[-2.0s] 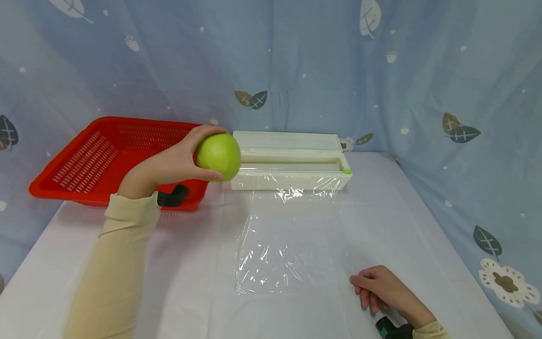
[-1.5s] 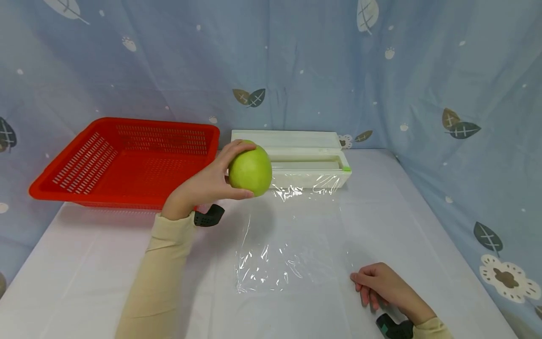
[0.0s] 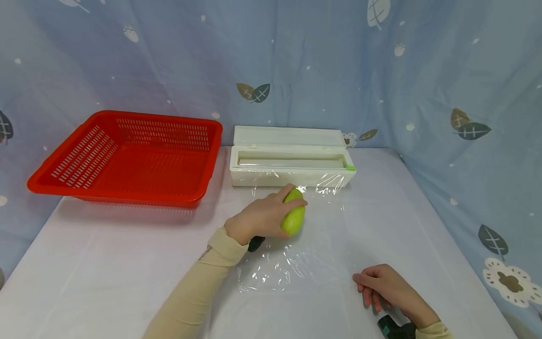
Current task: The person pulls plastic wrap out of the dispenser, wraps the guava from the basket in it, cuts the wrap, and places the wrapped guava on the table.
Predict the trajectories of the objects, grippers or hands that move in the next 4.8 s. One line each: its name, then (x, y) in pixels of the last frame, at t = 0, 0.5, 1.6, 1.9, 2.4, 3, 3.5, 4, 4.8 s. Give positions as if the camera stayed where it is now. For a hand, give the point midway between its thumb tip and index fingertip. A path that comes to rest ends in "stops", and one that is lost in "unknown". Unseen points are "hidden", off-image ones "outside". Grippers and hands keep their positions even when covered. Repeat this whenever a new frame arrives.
green guava: (291, 212) (300, 215) (305, 217) (305, 216) (310, 222) (307, 218) stops
clear plastic wrap sheet: (296, 239) (296, 239) (296, 241) (297, 242) (299, 245) (298, 242) (301, 236) (299, 223) (301, 220)
left hand: (296, 222) (302, 231) (303, 220) (304, 218) (310, 226) (308, 221) (309, 222) (306, 222) (302, 212)
right hand: (358, 288) (358, 288) (357, 287) (358, 289) (361, 294) (363, 286) (342, 240) (323, 203) (312, 200)

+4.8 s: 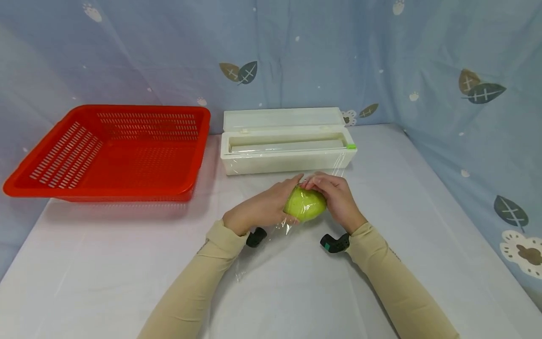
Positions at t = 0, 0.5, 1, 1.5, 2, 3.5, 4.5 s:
green guava: (305, 202) (304, 202) (305, 202) (303, 202) (304, 202) (294, 200) (293, 199)
clear plastic wrap sheet: (298, 207) (298, 207) (300, 206) (298, 206) (301, 204) (292, 203) (287, 202)
left hand: (299, 198) (298, 196) (298, 197) (298, 196) (302, 196) (291, 201) (271, 218)
right hand: (309, 184) (305, 182) (304, 182) (301, 183) (302, 177) (298, 201) (295, 195)

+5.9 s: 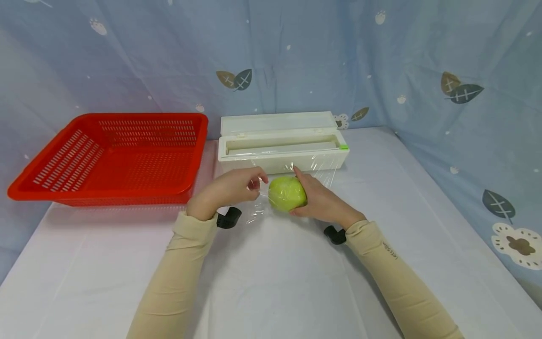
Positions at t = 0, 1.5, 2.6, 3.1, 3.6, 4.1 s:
left hand: (259, 191) (255, 168) (279, 173) (281, 177) stops
right hand: (290, 189) (289, 192) (285, 201) (286, 202) (286, 199) (285, 204)

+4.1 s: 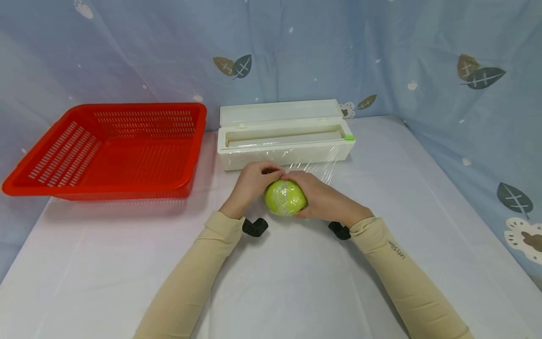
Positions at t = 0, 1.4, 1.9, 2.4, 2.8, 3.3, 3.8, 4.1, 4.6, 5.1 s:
green guava: (285, 198) (291, 193) (292, 194) (292, 196) (292, 194) (292, 193) (292, 191) (292, 191) stops
clear plastic wrap sheet: (287, 190) (291, 187) (292, 187) (292, 190) (291, 190) (290, 188) (290, 186) (290, 186) (295, 184) (296, 183)
left hand: (281, 173) (292, 196) (290, 195) (292, 199) (291, 199) (291, 196) stops
right hand: (287, 199) (291, 195) (289, 182) (281, 197) (285, 203) (291, 191) (287, 198) (293, 192) (304, 179) (310, 178)

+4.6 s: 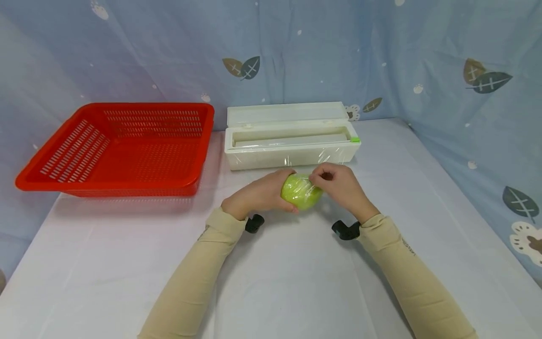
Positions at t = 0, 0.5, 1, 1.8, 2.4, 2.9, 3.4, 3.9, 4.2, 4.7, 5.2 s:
green guava: (301, 190) (302, 189) (301, 190) (300, 189) (300, 189) (301, 188) (298, 188) (294, 185) (293, 183) (294, 178) (299, 177)
clear plastic wrap sheet: (302, 185) (302, 183) (302, 185) (302, 184) (302, 182) (301, 182) (298, 183) (294, 179) (293, 177) (294, 173) (299, 174)
left hand: (297, 196) (297, 195) (297, 195) (296, 194) (297, 193) (294, 190) (293, 191) (293, 185) (289, 184) (285, 181) (299, 179)
right hand: (310, 180) (316, 178) (321, 187) (319, 189) (320, 186) (318, 173) (297, 184) (295, 185) (294, 182) (293, 178) (295, 174)

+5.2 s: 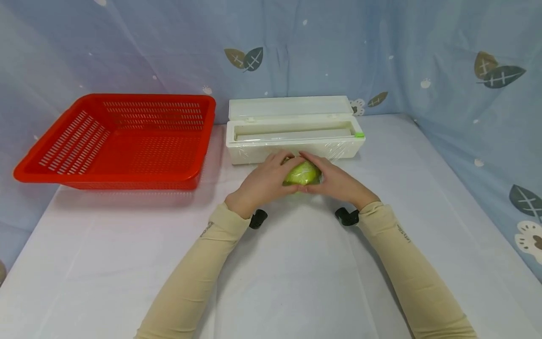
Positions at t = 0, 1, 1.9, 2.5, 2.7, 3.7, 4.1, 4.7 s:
small green slide cutter: (360, 135) (357, 137) (359, 136) (356, 136) (354, 135) (348, 135) (345, 136) (343, 136)
right hand: (298, 170) (355, 133) (358, 134) (356, 134) (355, 134) (353, 133) (350, 134) (347, 135)

